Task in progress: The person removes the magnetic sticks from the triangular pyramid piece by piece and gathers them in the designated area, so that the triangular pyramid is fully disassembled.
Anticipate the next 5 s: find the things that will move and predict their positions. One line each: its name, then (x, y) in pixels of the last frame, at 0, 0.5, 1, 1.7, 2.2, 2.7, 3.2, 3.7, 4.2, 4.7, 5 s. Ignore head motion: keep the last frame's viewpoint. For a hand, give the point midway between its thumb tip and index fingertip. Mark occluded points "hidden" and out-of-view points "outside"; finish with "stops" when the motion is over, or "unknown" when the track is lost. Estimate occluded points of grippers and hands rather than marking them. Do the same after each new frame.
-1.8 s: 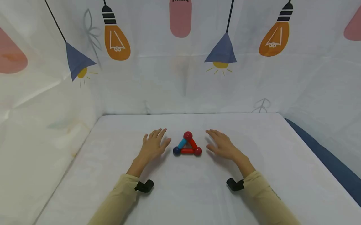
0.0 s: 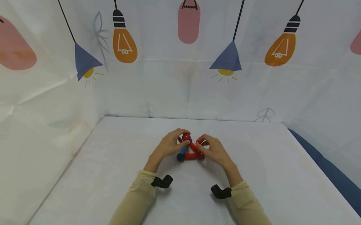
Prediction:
red magnetic ball: (186, 137) (178, 136) (171, 141) (171, 149) (172, 149) (172, 152) (172, 152) (169, 147) (173, 137) (176, 131) (176, 131)
dark blue magnetic ball: (180, 157) (180, 157) (180, 157) (180, 157) (180, 157) (180, 157) (189, 150) (194, 153) (198, 147) (200, 143) (200, 144)
red magnetic ball: (201, 156) (202, 153) (204, 151) (207, 152) (209, 152) stops
light blue magnetic stick: (183, 149) (180, 148) (177, 150) (180, 155) (181, 156) stops
light blue magnetic stick: hidden (184, 139) (179, 141) (180, 147) (180, 147) (181, 146) (184, 145) stops
red magnetic stick: (194, 148) (195, 147) (195, 146) (198, 147) hidden hidden hidden (203, 147) stops
red magnetic stick: (199, 145) (205, 146) (211, 147) (215, 154) (221, 155) stops
left hand: (191, 140) (181, 138) (173, 143) (173, 151) (174, 152) (173, 154) (175, 156) (171, 151) (175, 138) (177, 131) (177, 131)
right hand: (197, 146) (206, 144) (216, 146) (212, 149) (181, 149) (181, 147) (182, 157) (184, 162) stops

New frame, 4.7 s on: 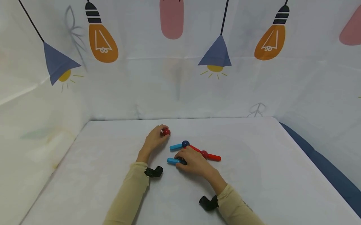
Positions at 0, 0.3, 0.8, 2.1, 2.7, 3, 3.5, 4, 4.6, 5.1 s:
dark blue magnetic ball: (183, 161) (183, 162) (184, 165) (184, 162) (185, 162) (185, 162) (185, 162) (186, 164) (186, 171) (186, 171)
light blue magnetic stick: (173, 161) (173, 161) (173, 161) (173, 161) (163, 156) (159, 153) (153, 149) (150, 146) stops
left hand: (168, 133) (167, 132) (168, 142) (177, 165) (168, 159) (164, 156) (157, 151) (153, 147) (155, 145) (177, 151)

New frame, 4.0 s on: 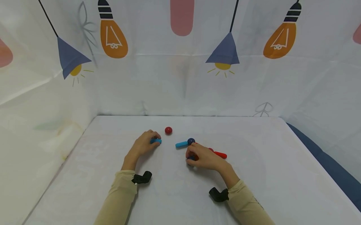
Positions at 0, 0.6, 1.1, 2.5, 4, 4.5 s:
dark blue magnetic ball: (192, 159) (193, 168) stops
light blue magnetic stick: (181, 144) (181, 144) (181, 146) (178, 148) (161, 141) (157, 145)
left hand: (159, 143) (161, 141) (182, 147) (180, 150) (164, 143) (159, 146)
right hand: (188, 162) (189, 150) (193, 145) (193, 147) (193, 148) (195, 151)

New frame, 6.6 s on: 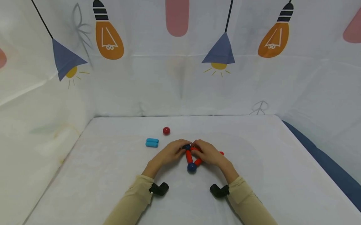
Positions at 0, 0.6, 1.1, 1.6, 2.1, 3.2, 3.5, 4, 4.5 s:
dark blue magnetic ball: (192, 167) (192, 167) (192, 167) (192, 167) (192, 167) (193, 163) stops
dark blue magnetic ball: (187, 148) (183, 148) (182, 148) (183, 147) (180, 136) (176, 130) stops
left hand: (189, 148) (186, 150) (186, 150) (186, 149) (182, 137) (178, 130) (178, 131) (179, 132) (184, 153)
right hand: (192, 152) (193, 151) (187, 156) (186, 156) (185, 156) (185, 163) (184, 162) (183, 160) (187, 162)

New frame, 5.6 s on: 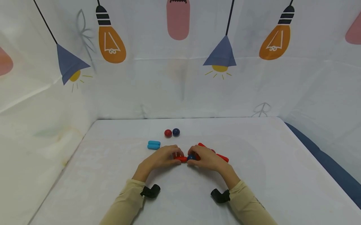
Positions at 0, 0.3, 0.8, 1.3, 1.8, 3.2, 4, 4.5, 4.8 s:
dark blue magnetic ball: (191, 158) (192, 158) (192, 157) (192, 157) (192, 157) (188, 156) (185, 153) (185, 144) (184, 138)
red magnetic stick: (181, 159) (179, 160) (174, 155) (165, 153) (157, 151) (152, 150) stops
left hand: (182, 162) (180, 163) (174, 158) (164, 155) (156, 153) (182, 155) (188, 156) (188, 146) (186, 141)

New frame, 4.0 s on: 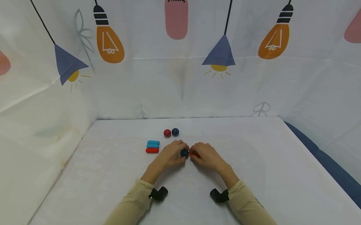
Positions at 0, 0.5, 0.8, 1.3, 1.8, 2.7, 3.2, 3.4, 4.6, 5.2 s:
dark blue magnetic ball: (184, 153) (184, 144) (183, 138) (184, 132) (183, 131) (184, 134) stops
red magnetic stick: (193, 153) (194, 153) (193, 154) (190, 157) (189, 158) (187, 160) (189, 162) (190, 168) (184, 160) (187, 160)
red magnetic stick: hidden hidden hidden hidden hidden (190, 147) (185, 151) (182, 153) (189, 150) (187, 154)
left hand: (187, 156) (187, 146) (185, 140) (187, 135) (185, 132) (187, 138) (186, 155) (184, 157) (183, 163) (186, 163)
right hand: (191, 157) (190, 158) (190, 159) (187, 161) (186, 162) (183, 164) (181, 166) (185, 162) (197, 167) (191, 158)

